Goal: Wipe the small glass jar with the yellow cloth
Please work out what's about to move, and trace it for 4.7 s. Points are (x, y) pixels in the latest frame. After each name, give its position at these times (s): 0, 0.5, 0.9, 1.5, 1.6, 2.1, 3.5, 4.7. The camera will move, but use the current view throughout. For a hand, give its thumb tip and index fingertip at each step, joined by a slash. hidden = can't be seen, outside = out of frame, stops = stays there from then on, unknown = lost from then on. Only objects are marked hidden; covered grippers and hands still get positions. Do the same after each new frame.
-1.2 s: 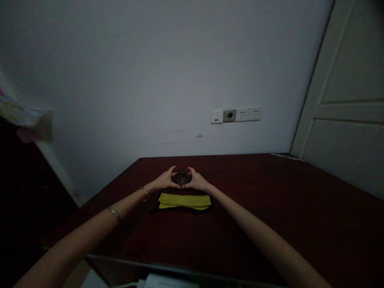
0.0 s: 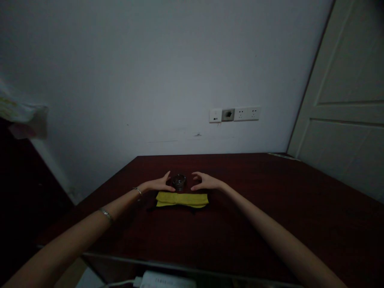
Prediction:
yellow cloth with dark edging: (182, 200) (182, 200) (182, 200) (182, 200) (182, 200) (182, 200) (182, 200) (177, 192)
left hand: (173, 191)/(170, 171) (159, 194)/(165, 175) (195, 168)/(189, 153) (219, 184)/(210, 174) (219, 184)/(210, 174) (217, 183)/(210, 175) (164, 182)/(167, 179) (158, 188)/(161, 186)
right hand: (193, 191)/(192, 174) (194, 201)/(192, 181) (211, 181)/(209, 174) (227, 178)/(226, 175) (227, 178)/(226, 175) (228, 178)/(226, 174) (191, 197)/(192, 194) (195, 190)/(191, 187)

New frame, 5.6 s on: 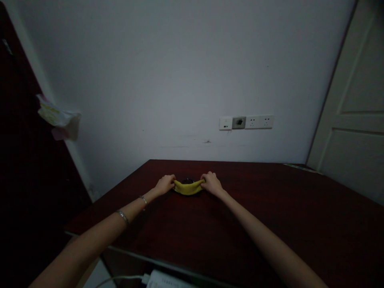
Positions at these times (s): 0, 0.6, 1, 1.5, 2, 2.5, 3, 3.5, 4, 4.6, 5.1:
small round glass jar: (188, 183) (188, 183) (189, 182) (190, 182) (207, 177) (235, 185) (236, 190) (235, 191) stops
yellow cloth with dark edging: (188, 189) (189, 189) (189, 189) (190, 189) (207, 184) (235, 194) (235, 199) (234, 200) (234, 200) (226, 197) (238, 189)
left hand: (173, 185)/(175, 182) (178, 178)/(178, 177) (178, 173)/(182, 176) (182, 172)/(186, 174) (197, 167)/(201, 169) (222, 172)/(226, 176) (223, 178)/(226, 182) (222, 179)/(227, 184) (221, 180)/(225, 182) (207, 174)/(211, 175) (227, 178)/(223, 167)
right hand: (203, 185)/(201, 181) (200, 182)/(196, 178) (198, 173)/(194, 176) (199, 174)/(194, 175) (216, 168)/(209, 169) (244, 175)/(235, 177) (243, 181)/(233, 182) (240, 182)/(232, 182) (241, 180)/(235, 178) (238, 201)/(234, 198) (241, 185)/(238, 185)

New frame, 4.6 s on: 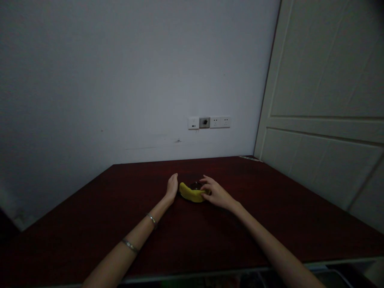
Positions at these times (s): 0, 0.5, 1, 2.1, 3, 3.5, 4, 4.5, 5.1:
yellow cloth with dark edging: (192, 194) (199, 186) (205, 180) (208, 176) (198, 186) stops
left hand: (176, 175)/(180, 175) (193, 176)/(189, 166) (201, 179)/(198, 165) (201, 198)/(190, 176) (201, 197)/(193, 180) (200, 197)/(193, 182) stops
right hand: (203, 196)/(200, 194) (203, 181)/(202, 181) (205, 173)/(205, 167) (211, 176)/(207, 167) (209, 193)/(193, 188) (203, 194)/(192, 194) (202, 195)/(196, 192) (198, 192)/(198, 191) (202, 184)/(194, 185)

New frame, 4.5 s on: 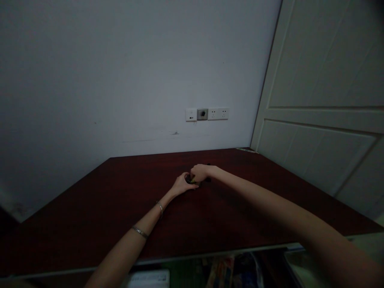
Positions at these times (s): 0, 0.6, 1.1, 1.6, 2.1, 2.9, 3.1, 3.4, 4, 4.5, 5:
yellow cloth with dark edging: (197, 178) (197, 176) (204, 166) (205, 164) (193, 170) (190, 173) stops
left hand: (197, 186)/(192, 176) (197, 187)/(191, 175) (198, 187)/(190, 171) (194, 182)/(185, 167) (191, 169)/(191, 163) (188, 175)/(193, 174) (188, 179)/(194, 179) (186, 178)/(195, 181) (190, 181)/(191, 185) (188, 176)/(191, 181) (186, 177)/(190, 179)
right hand: (195, 182)/(195, 181) (200, 174)/(191, 176) (209, 166)/(201, 158) (207, 164)/(207, 157) (195, 170)/(198, 160) (192, 188)/(196, 167) (192, 189)/(196, 168) (191, 189)/(195, 169) (191, 189)/(194, 171) stops

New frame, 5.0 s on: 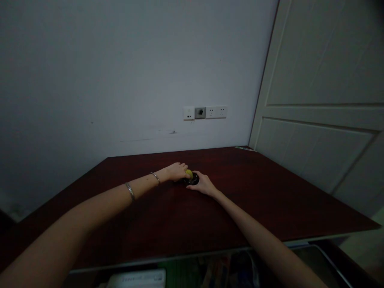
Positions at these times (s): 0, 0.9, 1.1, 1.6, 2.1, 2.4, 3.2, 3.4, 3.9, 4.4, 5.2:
yellow cloth with dark edging: (187, 174) (178, 181) (177, 179) (186, 157) (196, 166) (198, 169) (200, 168) (196, 171) (193, 175) stops
left hand: (184, 176)/(188, 178) (178, 178)/(189, 182) (176, 175)/(189, 178) (182, 160)/(193, 149) (194, 169)/(199, 154) (199, 170)/(198, 152) (190, 188)/(184, 165) (193, 188)/(186, 165) (194, 187)/(190, 171) stops
right hand: (188, 188)/(191, 171) (188, 189)/(190, 172) (188, 189)/(189, 173) (190, 185)/(192, 166) (202, 159)/(195, 159) (203, 162)/(201, 159) (193, 165)/(191, 160) (191, 172)/(185, 166) (191, 176)/(185, 172) (190, 175)/(187, 169) (191, 177)/(188, 171)

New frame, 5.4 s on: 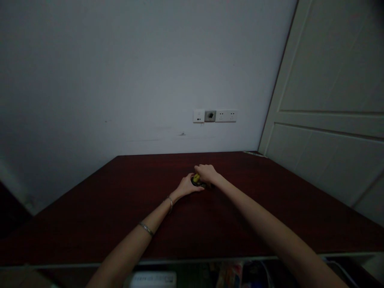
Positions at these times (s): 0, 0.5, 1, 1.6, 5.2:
right hand: (199, 177)/(196, 172) (200, 174)/(203, 171) (200, 181)/(198, 173) (198, 172)/(204, 170) (210, 186)/(197, 187)

